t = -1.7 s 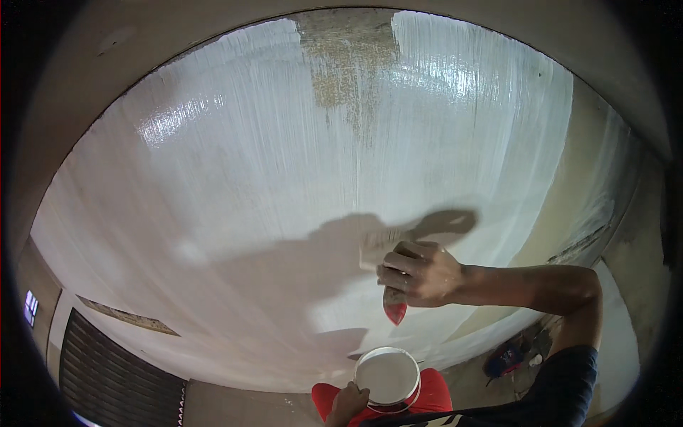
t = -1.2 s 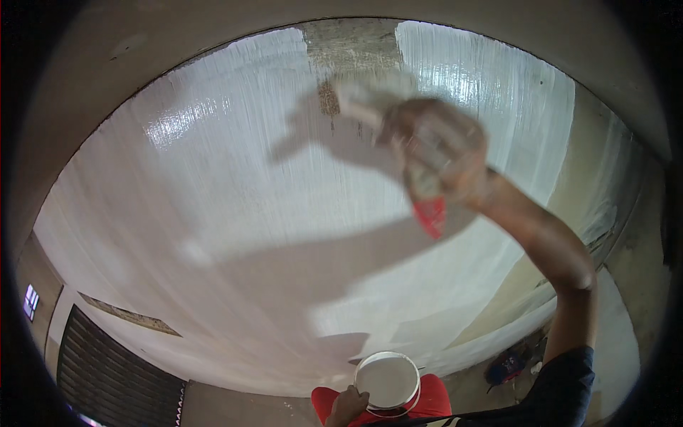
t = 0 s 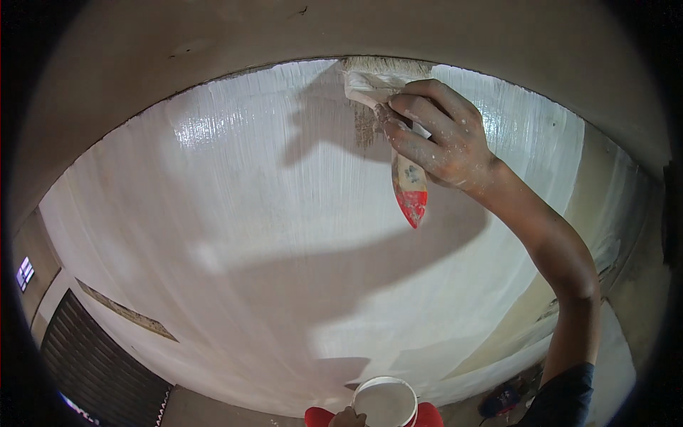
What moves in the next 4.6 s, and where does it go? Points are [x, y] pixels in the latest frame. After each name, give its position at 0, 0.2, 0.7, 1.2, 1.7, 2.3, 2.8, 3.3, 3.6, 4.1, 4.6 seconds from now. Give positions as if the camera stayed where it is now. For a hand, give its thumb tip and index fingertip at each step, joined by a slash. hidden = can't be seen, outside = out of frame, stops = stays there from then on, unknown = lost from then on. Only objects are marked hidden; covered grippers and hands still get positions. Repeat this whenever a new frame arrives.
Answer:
wide paintbrush with red-tipped handle: [395, 109] [387, 106] [385, 155] [392, 221] [415, 385] [383, 407] [383, 405] [418, 399] [420, 400] [418, 401] [446, 368]
right hand: [395, 133]/[396, 130] [389, 128]/[389, 130] [389, 170]/[385, 163] [396, 236]/[395, 227] [419, 386]/[422, 386] [379, 405]/[378, 396] [380, 403]/[385, 398] [428, 388]/[422, 391] [431, 390]/[423, 393] [431, 398]/[423, 401] [458, 358]/[446, 360]

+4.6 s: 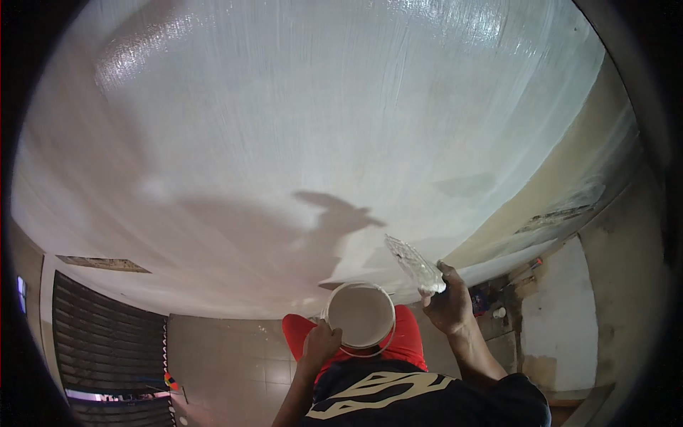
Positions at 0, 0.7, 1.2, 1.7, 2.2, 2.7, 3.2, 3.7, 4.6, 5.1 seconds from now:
wide paintbrush with red-tipped handle: [427, 278] [396, 315] [396, 313] [398, 313] [399, 309] [400, 305] [394, 305] [389, 304] [436, 271] outside
left hand: [338, 330]/[325, 328] [340, 328]/[327, 326] [340, 327]/[328, 327] [340, 327]/[329, 328] [340, 326]/[329, 327] [341, 326]/[329, 326] [341, 325]/[329, 327] [340, 326]/[329, 328] [338, 327]/[327, 325] [341, 324]/[340, 324]
right hand: [441, 267]/[427, 267] [408, 309]/[404, 312] [409, 305]/[406, 309] [408, 309]/[404, 309] [410, 298]/[406, 302] [407, 293]/[405, 299] [403, 292]/[404, 299] [397, 298]/[400, 299] [450, 295]/[452, 295] [440, 50]/[459, 33]

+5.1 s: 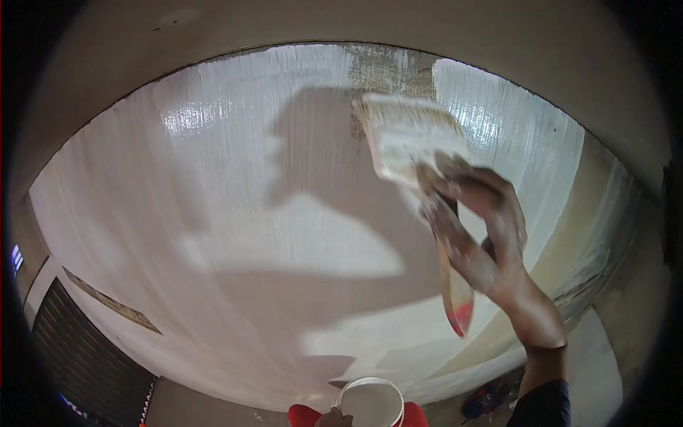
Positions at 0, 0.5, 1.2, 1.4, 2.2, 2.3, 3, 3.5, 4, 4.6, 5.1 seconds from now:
wide paintbrush with red-tipped handle: [427, 176] [388, 111] [389, 108] [390, 126] [394, 104] [393, 108] [404, 116] [403, 173] [412, 109] [410, 117] [420, 194]
right hand: [431, 214]/[439, 211] [390, 144]/[388, 135] [397, 140]/[388, 117] [399, 159]/[394, 140] [401, 135]/[396, 125] [400, 141]/[395, 128] [415, 156]/[407, 132] [414, 198]/[405, 179] [425, 150]/[409, 122] [415, 156]/[400, 127] [426, 211]/[427, 194]

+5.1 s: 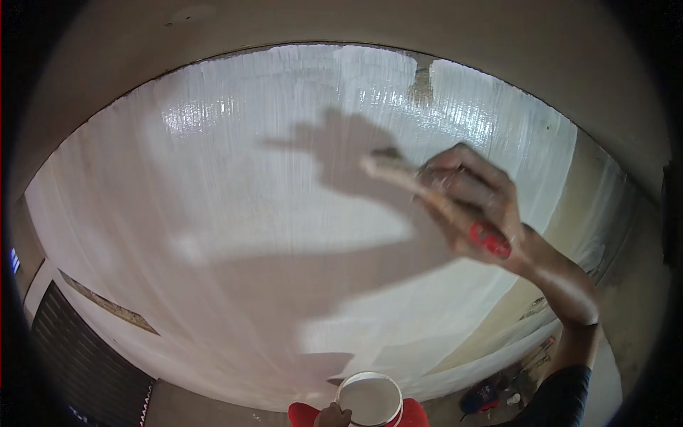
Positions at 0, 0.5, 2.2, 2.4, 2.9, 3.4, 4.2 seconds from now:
wide paintbrush with red-tipped handle: [422, 187] [465, 112] [458, 129] [453, 149] [471, 102] [468, 118] [408, 114]
right hand: [428, 204]/[429, 186] [470, 140]/[472, 129] [461, 155]/[464, 134] [462, 168]/[462, 144] [475, 124]/[478, 107] [470, 151]/[468, 132] [411, 142]/[409, 142]

